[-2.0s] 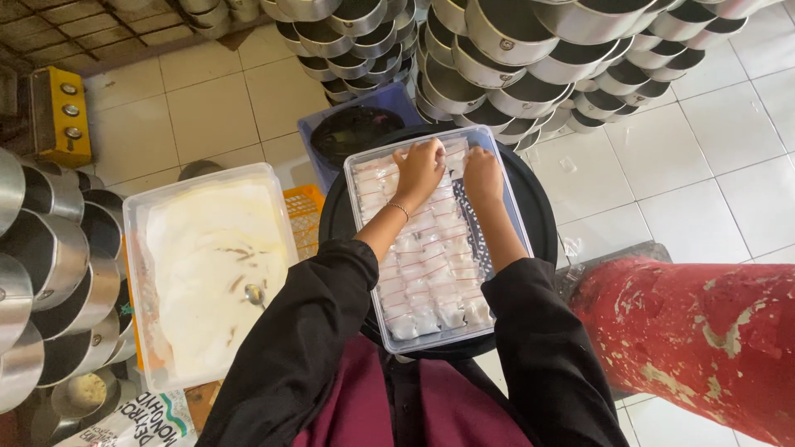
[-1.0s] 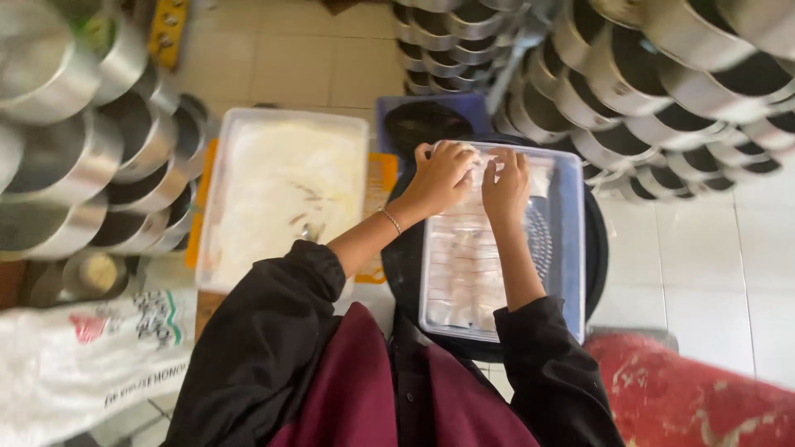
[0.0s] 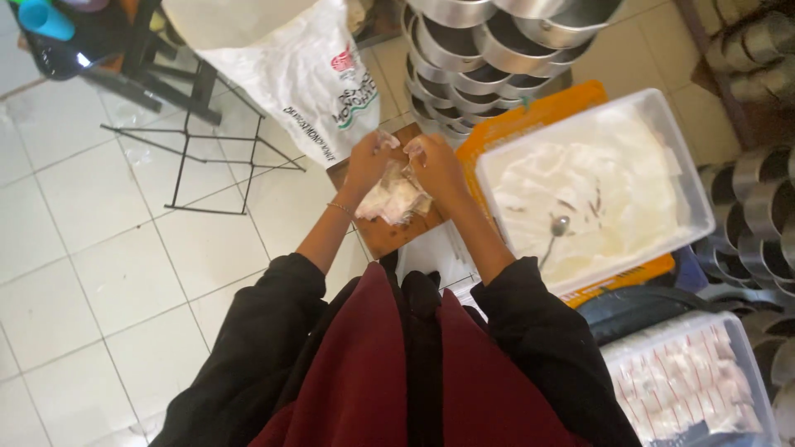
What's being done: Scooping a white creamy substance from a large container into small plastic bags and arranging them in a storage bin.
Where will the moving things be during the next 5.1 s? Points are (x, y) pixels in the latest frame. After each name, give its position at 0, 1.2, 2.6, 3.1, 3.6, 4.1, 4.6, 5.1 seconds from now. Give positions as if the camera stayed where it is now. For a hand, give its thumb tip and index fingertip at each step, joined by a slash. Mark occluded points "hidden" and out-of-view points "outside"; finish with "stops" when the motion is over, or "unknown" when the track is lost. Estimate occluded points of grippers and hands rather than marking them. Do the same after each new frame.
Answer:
small clear zip bag: hidden (436, 164) (426, 159) (504, 184) (517, 210) (515, 221) stops
left hand: (386, 146)/(390, 143) (428, 163)/(422, 167) (428, 158)/(427, 156) (500, 175)/(499, 172) (515, 210)/(518, 205) (513, 216)/(514, 215) (514, 215)/(513, 215) (510, 221)/(511, 218)
right hand: (414, 157)/(409, 151) (438, 171)/(449, 157) (427, 166)/(440, 155) (507, 191)/(521, 183) (515, 220)/(529, 212) (515, 230)/(522, 217) stops

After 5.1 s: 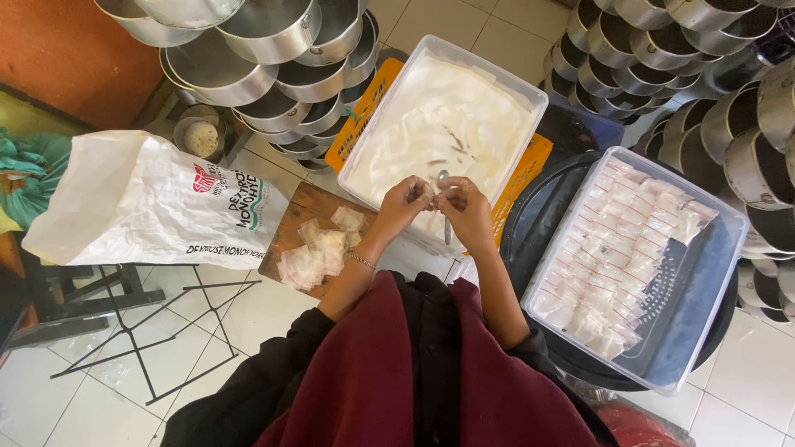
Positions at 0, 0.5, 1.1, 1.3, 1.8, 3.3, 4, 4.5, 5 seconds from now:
metal spoon: (447, 214) (447, 214) (447, 214) (447, 214) (443, 191) (453, 163) (465, 157) (437, 152) (422, 158)
small clear zip bag: (432, 192) (435, 192) (436, 190) (427, 185) (392, 176) (376, 181) (404, 174) (407, 179) (410, 181)
left hand: (432, 197)/(430, 194) (437, 204)/(438, 179) (444, 202)/(441, 180) (435, 199)/(432, 175) (419, 192)/(411, 164) (400, 186)/(389, 169) (424, 186)/(415, 162) (419, 186)/(411, 166) (419, 186)/(408, 163)
right hand: (440, 200)/(440, 183) (452, 192)/(467, 183) (453, 191)/(463, 186) (460, 202)/(453, 190) (454, 223)/(447, 210) (498, 162)/(486, 163) (523, 151)/(507, 155) (491, 130)/(478, 138) (471, 132)/(460, 141)

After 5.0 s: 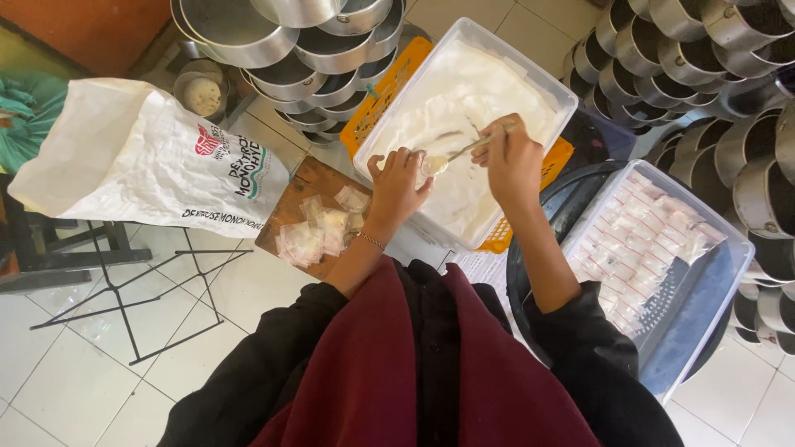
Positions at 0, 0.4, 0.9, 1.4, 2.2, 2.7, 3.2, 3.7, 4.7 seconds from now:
metal spoon: (465, 149) (447, 149) (468, 148) (446, 172) (489, 169) (492, 169) (466, 150) (446, 148) (460, 209)
small clear zip bag: (424, 171) (423, 169) (391, 158) (383, 154) (405, 165) (410, 169) (418, 172) (414, 170) (424, 170)
left hand: (431, 177)/(423, 152) (429, 177)/(421, 154) (408, 165)/(393, 142) (404, 160)/(385, 135) (421, 180)/(416, 155) (423, 183)/(415, 159) (427, 185)/(417, 168) (426, 182)/(413, 170) (442, 181)/(429, 163)
right hand: (497, 128)/(484, 136) (461, 133)/(457, 137) (495, 142)/(487, 141) (476, 166)/(465, 166) (539, 162)/(520, 163) (543, 160)/(524, 163) (505, 130)/(490, 137) (470, 128)/(461, 134) (471, 218)/(482, 199)

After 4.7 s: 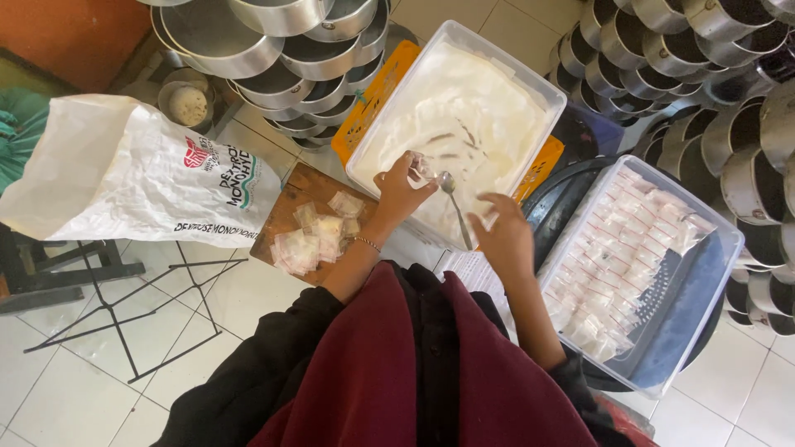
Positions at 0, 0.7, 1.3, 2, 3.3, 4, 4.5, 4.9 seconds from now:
small clear zip bag: (420, 171) (427, 172) (446, 171) (445, 177) (443, 181) (498, 209) (579, 257) (648, 265)
left hand: (438, 182)/(425, 165) (422, 173)/(417, 163) (445, 173)/(440, 164) (444, 171)/(439, 164) (450, 176)/(441, 173) (497, 201)/(492, 196) (579, 255)/(582, 242) (636, 253)/(640, 247)
right hand: (470, 219)/(479, 199) (448, 176)/(452, 171) (455, 174)/(460, 170) (459, 174)/(463, 175) (453, 178)/(456, 179) (503, 215)/(505, 215) (584, 262)/(586, 263) (659, 278)/(657, 276)

